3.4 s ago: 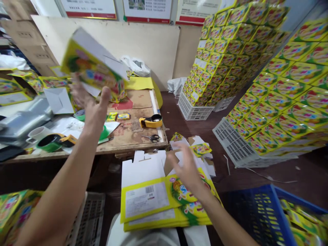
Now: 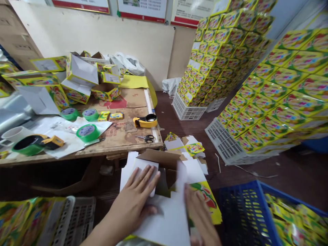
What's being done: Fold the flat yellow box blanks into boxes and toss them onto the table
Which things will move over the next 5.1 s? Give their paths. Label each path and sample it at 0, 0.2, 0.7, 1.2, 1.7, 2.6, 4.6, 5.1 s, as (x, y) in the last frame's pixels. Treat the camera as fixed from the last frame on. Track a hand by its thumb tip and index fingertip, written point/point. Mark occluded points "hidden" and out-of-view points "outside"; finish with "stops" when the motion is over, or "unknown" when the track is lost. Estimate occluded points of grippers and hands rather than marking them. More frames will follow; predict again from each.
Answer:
yellow printed box: (156, 198) (160, 198) (156, 201) (75, 45) (72, 62) stops
yellow printed box: hidden hidden hidden (166, 198) (171, 208) (170, 193) hidden (48, 69)
yellow printed box: hidden hidden hidden hidden hidden hidden (170, 201) (174, 216)
left hand: (155, 205)/(161, 177) (165, 227)/(172, 189) (125, 179)/(129, 176) (101, 94)/(37, 80) (124, 167)/(110, 154) (147, 180)/(139, 193) unknown
right hand: (190, 237)/(183, 204) (185, 211)/(178, 194) (160, 185)/(164, 175) (160, 167)/(160, 159) (148, 186)/(149, 182) outside/(158, 239) (144, 186)/(143, 181) (152, 182)/(153, 183)

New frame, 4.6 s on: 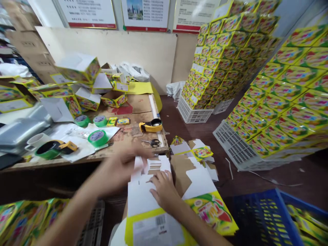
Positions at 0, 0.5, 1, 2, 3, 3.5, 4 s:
yellow printed box: (177, 205) (180, 220) (194, 221) (175, 208) (165, 200) (165, 199) (68, 48)
right hand: (151, 189)/(150, 184) (159, 185)/(159, 186) (162, 196)/(162, 198) (159, 212)/(156, 219) (198, 173)/(185, 169) (173, 177)/(178, 170) (152, 185)/(148, 178)

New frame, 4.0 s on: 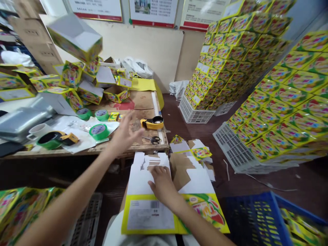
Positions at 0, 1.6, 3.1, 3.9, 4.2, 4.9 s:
yellow printed box: (75, 38) (102, 102) stops
yellow printed box: (173, 202) (162, 199) (85, 43) (57, 64) hidden hidden
yellow printed box: hidden hidden (170, 200) (182, 221) (181, 221) (167, 178)
left hand: (141, 125)/(132, 110) (151, 181)/(153, 163) (134, 130)/(123, 113) (154, 207)/(164, 197) unknown
right hand: (151, 181)/(148, 173) (203, 236)/(195, 203) (149, 179)/(148, 173) (151, 210)/(155, 208) (162, 225)/(170, 226) (189, 183)/(199, 165)

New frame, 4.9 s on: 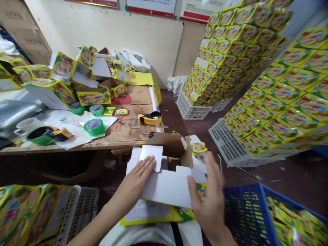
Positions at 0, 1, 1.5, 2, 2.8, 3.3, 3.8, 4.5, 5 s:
yellow printed box: (167, 174) (161, 181) (161, 179) (46, 4) (33, 52) stops
yellow printed box: hidden hidden hidden (168, 195) (169, 201) (159, 174) (153, 180) (157, 178) (162, 182)
left hand: (141, 176)/(156, 161) (140, 171)/(140, 163) (145, 169)/(143, 153) (136, 117)/(127, 99) (128, 163)/(126, 155) (132, 165)/(126, 179) unknown
right hand: (187, 178)/(197, 160) (169, 167)/(174, 163) (179, 163)/(179, 155) (152, 169)/(151, 163) (153, 185)/(154, 186) (163, 182)/(165, 194) (181, 166)/(184, 157) (163, 167)/(168, 161) (167, 169)/(173, 152)

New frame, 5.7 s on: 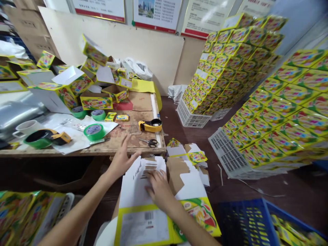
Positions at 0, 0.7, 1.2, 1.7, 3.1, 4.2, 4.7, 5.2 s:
yellow printed box: (165, 208) (175, 223) (154, 187) (165, 191) (77, 22) hidden hidden hidden
yellow printed box: hidden hidden hidden hidden (162, 205) (173, 214) (179, 209) (176, 202)
left hand: (141, 151)/(134, 134) (142, 189)/(146, 181) (134, 166)/(135, 167) (137, 187)/(157, 171) (100, 66)/(83, 62) unknown
right hand: (147, 188)/(145, 178) (153, 206)/(159, 204) (159, 183)/(159, 190) (200, 178)/(221, 166) (157, 169)/(157, 162) (160, 196)/(157, 193) (155, 213)/(151, 204) (170, 223)/(175, 221)

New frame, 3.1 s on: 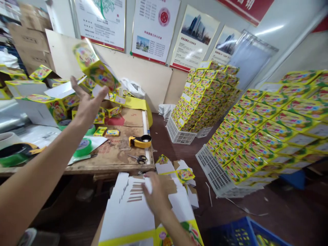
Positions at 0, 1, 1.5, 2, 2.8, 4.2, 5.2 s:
yellow printed box: (149, 222) (159, 224) (165, 222) (161, 212) (152, 202) hidden hidden
yellow printed box: hidden hidden hidden hidden hidden (158, 233) (163, 225)
right hand: (146, 183)/(146, 177) (147, 207)/(145, 205) (142, 227)/(138, 218) (155, 225)/(159, 227) (171, 221)/(175, 193) (139, 202)/(137, 197) (151, 212)/(144, 212)

